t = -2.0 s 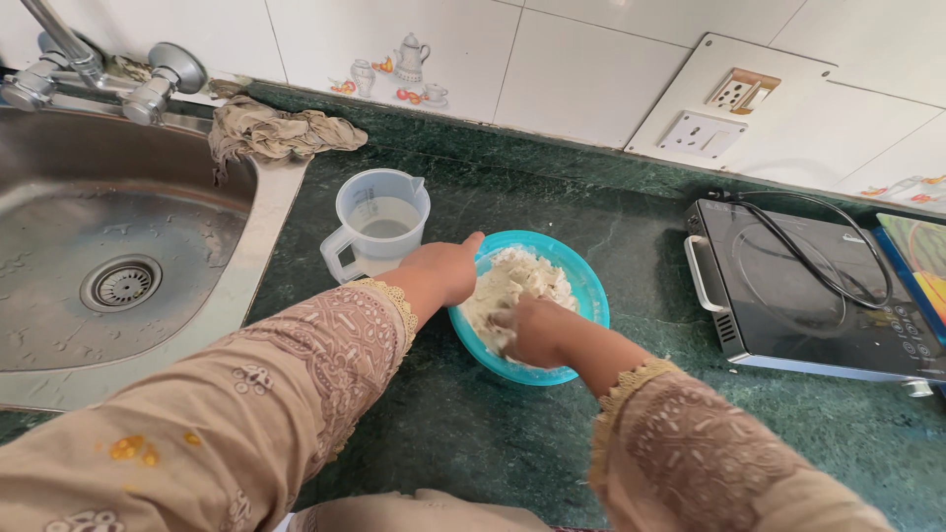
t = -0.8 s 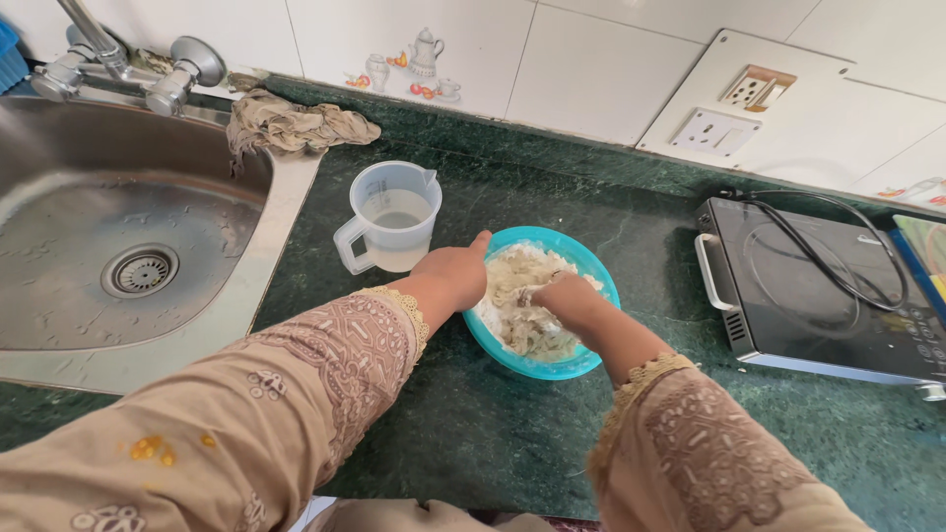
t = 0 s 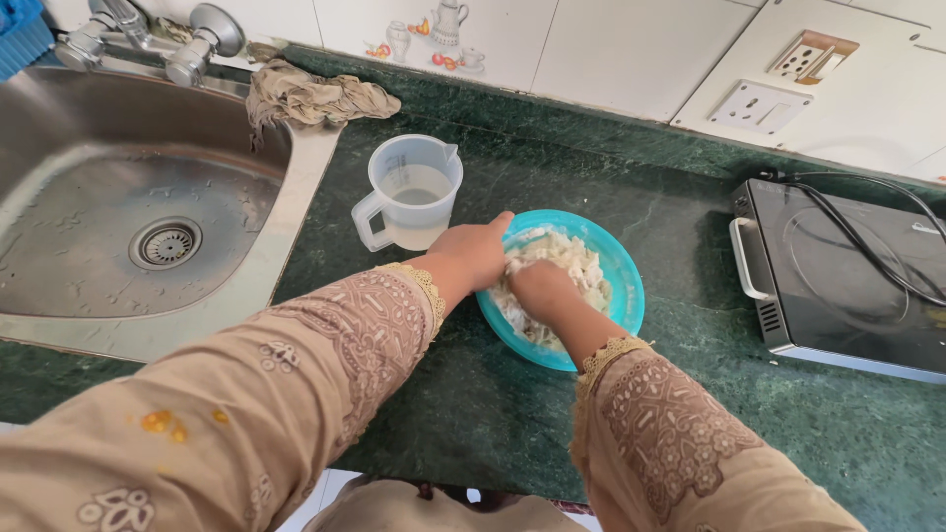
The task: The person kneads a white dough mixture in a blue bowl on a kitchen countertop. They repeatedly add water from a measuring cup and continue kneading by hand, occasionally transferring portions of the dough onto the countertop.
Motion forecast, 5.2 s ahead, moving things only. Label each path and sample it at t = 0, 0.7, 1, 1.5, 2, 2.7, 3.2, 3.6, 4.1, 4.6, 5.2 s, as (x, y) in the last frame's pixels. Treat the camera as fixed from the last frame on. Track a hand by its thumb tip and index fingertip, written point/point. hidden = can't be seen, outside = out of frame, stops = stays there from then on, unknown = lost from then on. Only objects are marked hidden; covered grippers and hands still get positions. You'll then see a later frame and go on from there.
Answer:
blue plastic bowl: (560, 290) (569, 308) (571, 306) (572, 307) (572, 306) (570, 310) (573, 312) (572, 304) (572, 305) (569, 306) (572, 291)
white dough mixture: (550, 287) (553, 304) (555, 300) (555, 302) (564, 304) (560, 310) (563, 309) (555, 306) (551, 309) (552, 304) (561, 295)
left hand: (487, 246)/(500, 215) (491, 269)/(513, 228) (495, 263)/(514, 227) (494, 262)/(515, 228) (497, 270)/(514, 233) (491, 276)/(510, 236) (504, 265)/(512, 237) (504, 252)/(512, 225) (504, 252)/(516, 226) (502, 248)/(513, 225) (508, 238)/(520, 217)
right hand: (522, 283)/(523, 287) (558, 355)/(552, 303) (551, 310)/(553, 280) (557, 300)/(567, 295) (578, 282)/(586, 293) (619, 226)/(588, 265) (623, 267)/(618, 277) (519, 275)/(538, 264) (564, 317)/(563, 318) (579, 289)/(581, 300) (611, 265)/(580, 241)

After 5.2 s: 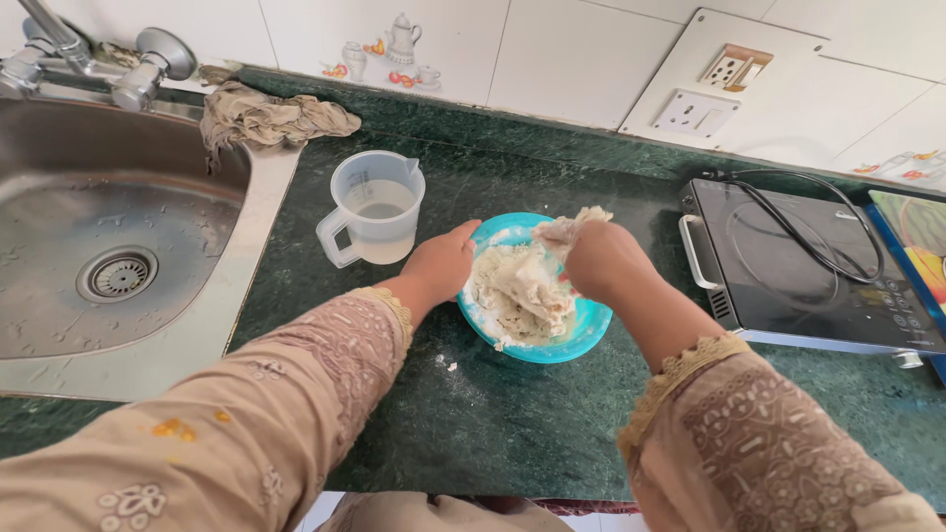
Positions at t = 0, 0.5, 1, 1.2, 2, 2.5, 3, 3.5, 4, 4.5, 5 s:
left hand: (469, 242)/(480, 221) (470, 241)/(477, 227) (465, 252)/(466, 243) (465, 249)/(466, 244) (455, 239)/(459, 249) (464, 243)/(456, 259) stops
right hand: (567, 261)/(537, 240) (527, 281)/(532, 274) (489, 283)/(481, 271) (496, 272)/(489, 260) (524, 352)/(512, 328) (538, 330)/(519, 325) (511, 312)/(517, 315) (524, 285)/(532, 290) (551, 262)/(567, 266) (478, 283)/(485, 263) (528, 313)/(530, 305)

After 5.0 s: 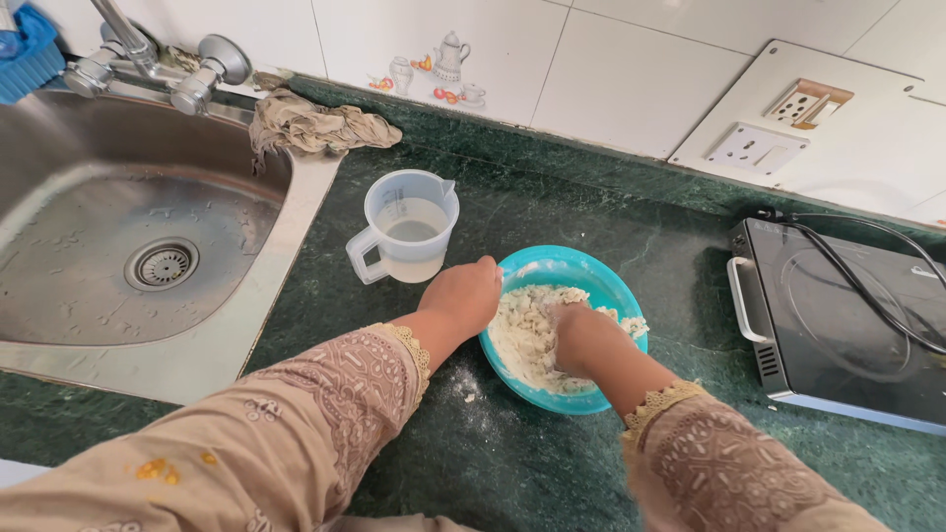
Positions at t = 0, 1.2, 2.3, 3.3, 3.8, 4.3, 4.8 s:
left hand: (494, 273)/(481, 287) (493, 270)/(478, 283) (485, 274)/(473, 279) (483, 277)/(471, 282) (485, 283)/(472, 280) (522, 260)/(504, 251) (479, 300)/(488, 261)
right hand: (556, 349)/(559, 339) (598, 321)/(584, 288) (572, 391)/(556, 323) (574, 294)/(567, 294) (578, 299)/(580, 297) (573, 296)/(586, 297) (557, 340)/(552, 321)

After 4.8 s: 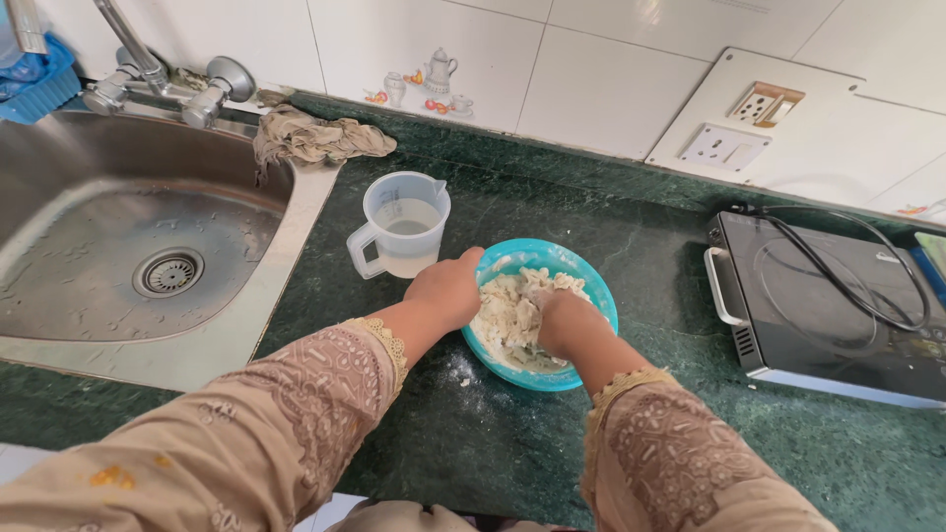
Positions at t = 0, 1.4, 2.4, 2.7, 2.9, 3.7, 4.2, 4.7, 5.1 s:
blue plastic bowl: (540, 315) (516, 328) (498, 328) stops
translucent measuring cup: (406, 223) (406, 223) (406, 223) (409, 228) (414, 230) (397, 279) (386, 234) (375, 216) (375, 216)
white dough mixture: (526, 316) (488, 335) stops
left hand: (467, 291)/(476, 256) (447, 288)/(458, 257) (373, 240)/(343, 238) (385, 237)/(373, 247) (386, 235)/(390, 252) (370, 266)/(370, 270) (347, 229)/(343, 231) (340, 244)/(326, 245) (416, 282)/(424, 296)
right hand: (543, 330)/(539, 314) (612, 257)/(608, 244) (620, 247)/(611, 235) (629, 244)/(625, 233) (600, 252)/(600, 242) (550, 292)/(545, 291) (510, 361)/(501, 314) (498, 351)/(505, 326) (529, 325)/(525, 317)

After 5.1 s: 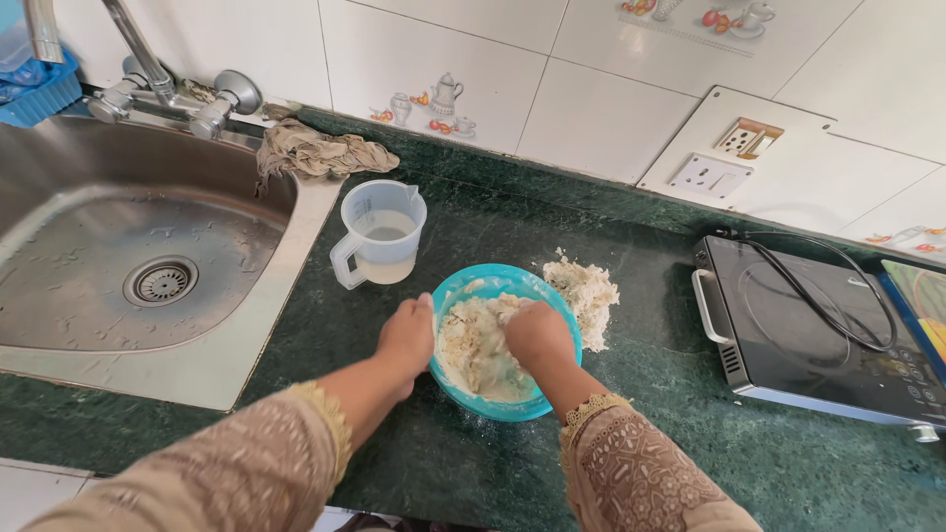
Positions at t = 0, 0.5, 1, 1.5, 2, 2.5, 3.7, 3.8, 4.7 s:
blue plastic bowl: (503, 341) (511, 351) (501, 352) (506, 344) (505, 327) (500, 318) (499, 343) stops
left hand: (421, 296)/(427, 310) (452, 276)/(454, 299) (441, 278)/(442, 299) (441, 277)/(443, 300) (434, 273)/(440, 295) (429, 269)/(431, 293) (440, 275)/(436, 297) stops
right hand: (527, 340)/(522, 332) (502, 321)/(500, 316) (489, 385)/(473, 367) (514, 352)/(514, 350) (493, 298)/(526, 301) (506, 288)/(515, 294) (494, 343)/(505, 349) (482, 339)/(497, 346) (513, 327)/(520, 310)

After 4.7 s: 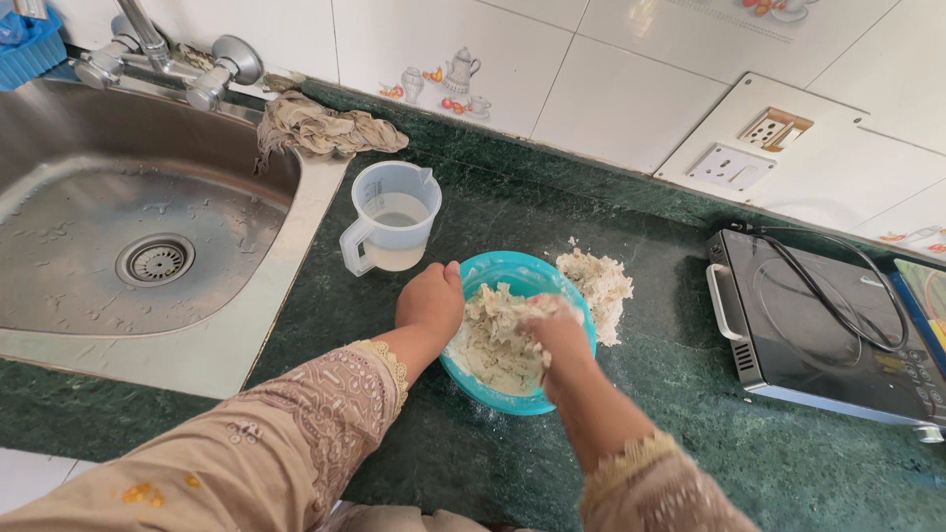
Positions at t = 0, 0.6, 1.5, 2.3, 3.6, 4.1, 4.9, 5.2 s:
blue plastic bowl: (517, 332) (521, 336) (518, 334) (516, 333) (511, 339) (511, 340) (502, 339) (496, 341)
sticky lump of dough: hidden hidden hidden hidden hidden (560, 302) (612, 275) (604, 267)
right hand: (525, 320)/(532, 302) (532, 278)/(551, 297) (479, 341)/(483, 337) (538, 310)/(523, 295) (493, 353)/(481, 337) (551, 294)/(564, 262) (607, 258)/(609, 238) (579, 268)/(589, 251)

